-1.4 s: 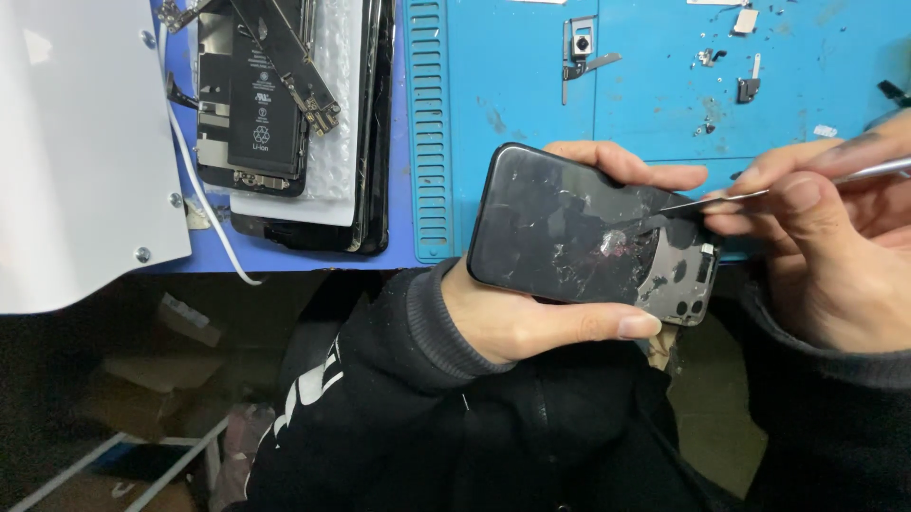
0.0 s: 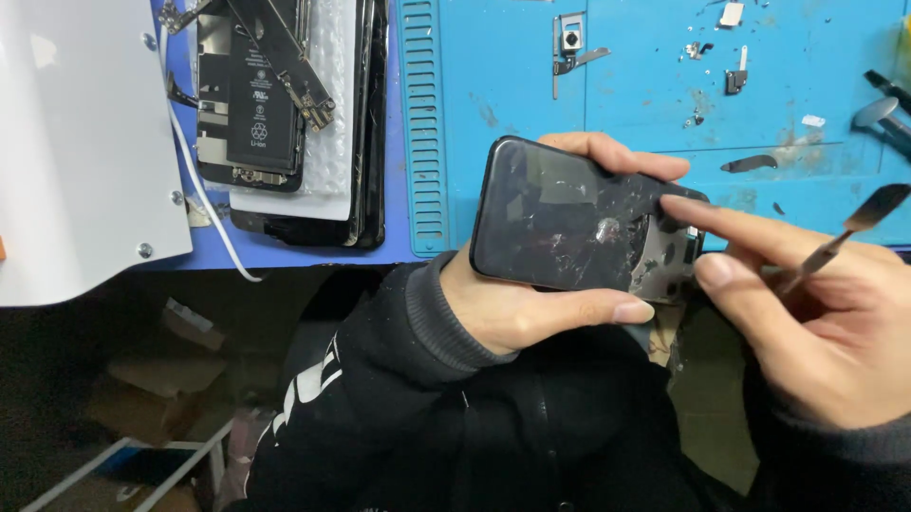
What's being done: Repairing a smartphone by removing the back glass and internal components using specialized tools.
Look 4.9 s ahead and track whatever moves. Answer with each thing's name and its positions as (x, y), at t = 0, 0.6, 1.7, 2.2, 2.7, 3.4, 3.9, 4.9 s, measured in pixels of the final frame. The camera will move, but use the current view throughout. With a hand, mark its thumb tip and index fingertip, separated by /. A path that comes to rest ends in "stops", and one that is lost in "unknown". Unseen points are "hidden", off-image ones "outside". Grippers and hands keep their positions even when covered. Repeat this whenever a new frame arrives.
flat metal pry tool: (814, 262) (803, 186) hidden hidden (829, 245) (751, 349) (753, 354) hidden
left hand: (637, 312)/(607, 197) (643, 319)/(616, 208) (638, 329)/(614, 206) (635, 323)/(609, 202) (640, 322)/(617, 208) (638, 325)/(626, 192) (633, 323)/(606, 208) (640, 320)/(614, 189)
right hand: (710, 259)/(693, 202) (695, 250)/(680, 212) (779, 224)/(806, 218) unknown

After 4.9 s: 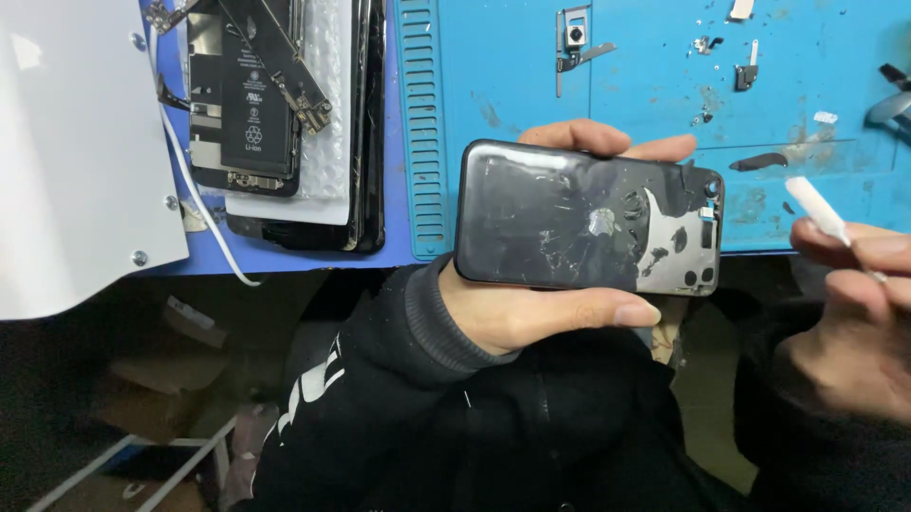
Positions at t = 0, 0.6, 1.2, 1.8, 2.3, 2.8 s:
flat metal pry tool: hidden (906, 211) (797, 202) (790, 197) (791, 200) (837, 210)
left hand: (642, 311)/(613, 178) (635, 282)/(607, 151) (639, 288)/(615, 162) (644, 279)/(610, 157) (642, 286)/(615, 168) (642, 284)/(612, 167)

